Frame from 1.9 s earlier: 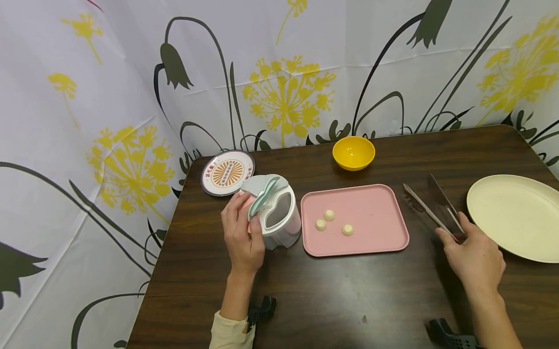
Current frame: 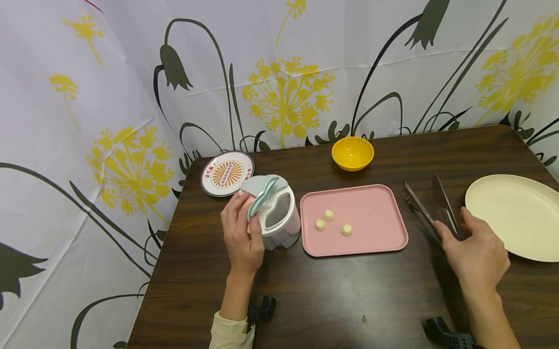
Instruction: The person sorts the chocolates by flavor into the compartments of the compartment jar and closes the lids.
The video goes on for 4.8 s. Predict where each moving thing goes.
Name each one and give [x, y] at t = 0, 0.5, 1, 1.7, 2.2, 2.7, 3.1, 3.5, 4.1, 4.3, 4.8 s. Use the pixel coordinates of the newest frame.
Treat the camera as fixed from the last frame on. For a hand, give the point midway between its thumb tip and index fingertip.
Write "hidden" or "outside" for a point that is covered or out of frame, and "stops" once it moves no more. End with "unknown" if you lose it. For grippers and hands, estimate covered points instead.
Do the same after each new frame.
right hand: [436, 214] [368, 204] [289, 197] [258, 191] [267, 197] [276, 204] [277, 207] stops

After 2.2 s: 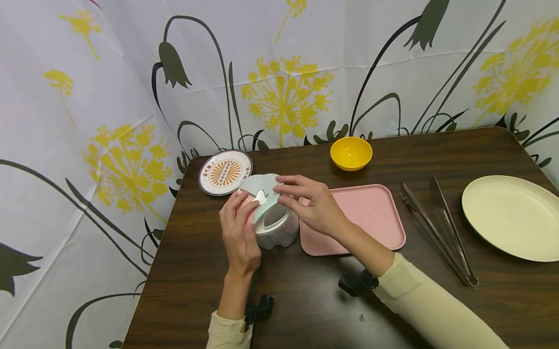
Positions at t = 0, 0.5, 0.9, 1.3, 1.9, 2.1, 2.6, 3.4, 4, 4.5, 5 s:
left hand: [245, 212] [250, 214] [251, 215] [251, 215] [252, 216] [252, 216] [252, 215] [251, 219] [250, 230] [261, 221] [261, 218]
right hand: [267, 196] [275, 203] [276, 206] [277, 208] [277, 209] [277, 209] [277, 210] [268, 221] [269, 217] [273, 212] [275, 209]

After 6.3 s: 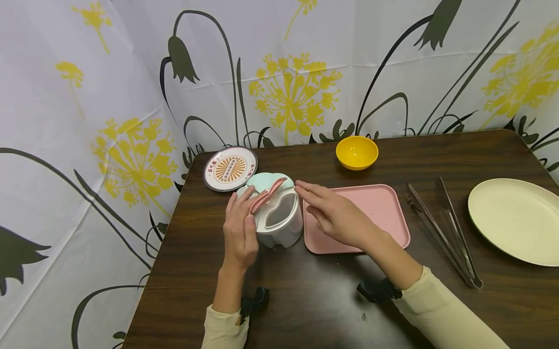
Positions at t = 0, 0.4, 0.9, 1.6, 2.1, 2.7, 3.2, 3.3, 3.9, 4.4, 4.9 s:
metal tongs: [447, 230] [447, 230] [447, 230] [445, 225] [446, 223] [403, 213] [364, 220] [363, 221] [361, 225] [362, 222] [366, 212]
white chocolate piece: hidden [331, 213] [331, 213] [331, 213] [331, 213] [331, 213] [331, 213] [331, 213] [330, 212] [329, 212] [331, 198]
right hand: [291, 199] [340, 193] [426, 208] [429, 224] [433, 220] [394, 215] [353, 221] [351, 221] [346, 224] [347, 221] [354, 212]

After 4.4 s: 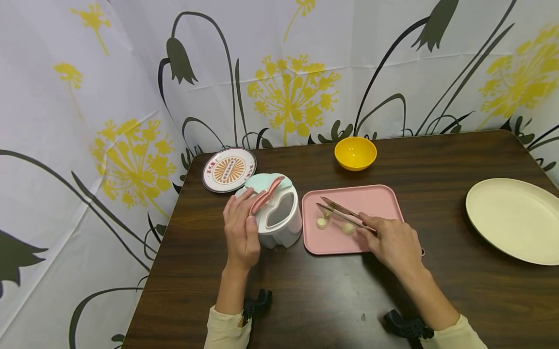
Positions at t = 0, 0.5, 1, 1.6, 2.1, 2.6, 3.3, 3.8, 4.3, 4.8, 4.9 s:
metal tongs: [361, 222] [366, 212] [335, 211] [323, 218] [323, 219] [330, 217] [384, 227] [385, 236] stops
white chocolate piece: [328, 212] [330, 198] [296, 195] [284, 203] [283, 205] [284, 233] stops
right hand: [346, 222] [353, 213] [330, 213] [316, 221] [314, 220] [322, 220] [370, 227] [371, 237] stops

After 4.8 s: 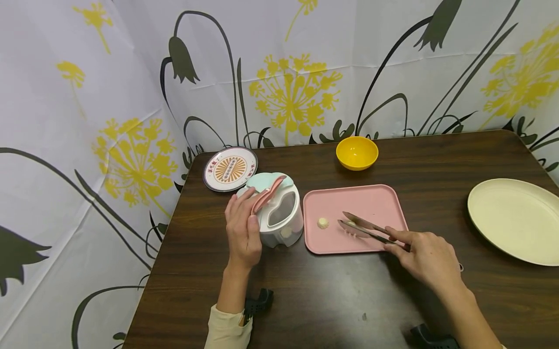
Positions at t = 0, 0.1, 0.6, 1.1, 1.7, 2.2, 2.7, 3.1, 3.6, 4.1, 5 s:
metal tongs: [387, 237] [389, 235] [393, 228] [369, 220] [331, 216] [326, 216] [329, 214] [337, 213] [359, 213] [359, 226] [358, 228]
white chocolate piece: [351, 226] [352, 224] [354, 213] [325, 205] [288, 204] [284, 206] [287, 206] hidden hidden hidden hidden
right hand: [373, 236] [375, 235] [380, 229] [361, 222] [324, 218] [316, 217] [319, 216] [327, 214] [344, 213] [344, 226] [344, 227]

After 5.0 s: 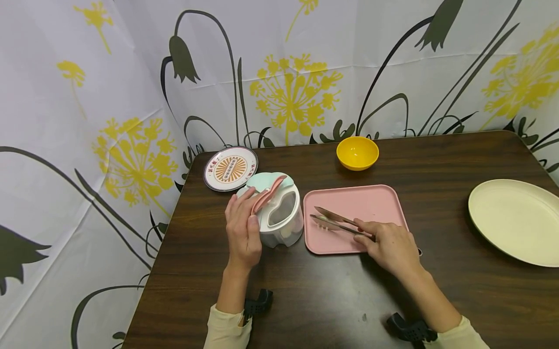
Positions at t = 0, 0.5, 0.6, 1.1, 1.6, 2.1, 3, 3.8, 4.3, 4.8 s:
metal tongs: [358, 228] [362, 225] [364, 224] [370, 223] [370, 223] [371, 213] [330, 217] [328, 218] [322, 219] [321, 226]
white chocolate piece: [323, 220] [326, 217] [328, 216] [335, 210] [336, 210] [336, 200] [287, 203] [286, 206] [285, 207] [286, 210]
right hand: [344, 228] [349, 225] [350, 224] [354, 221] [355, 223] [358, 215] [321, 219] [319, 218] [312, 221] [311, 226]

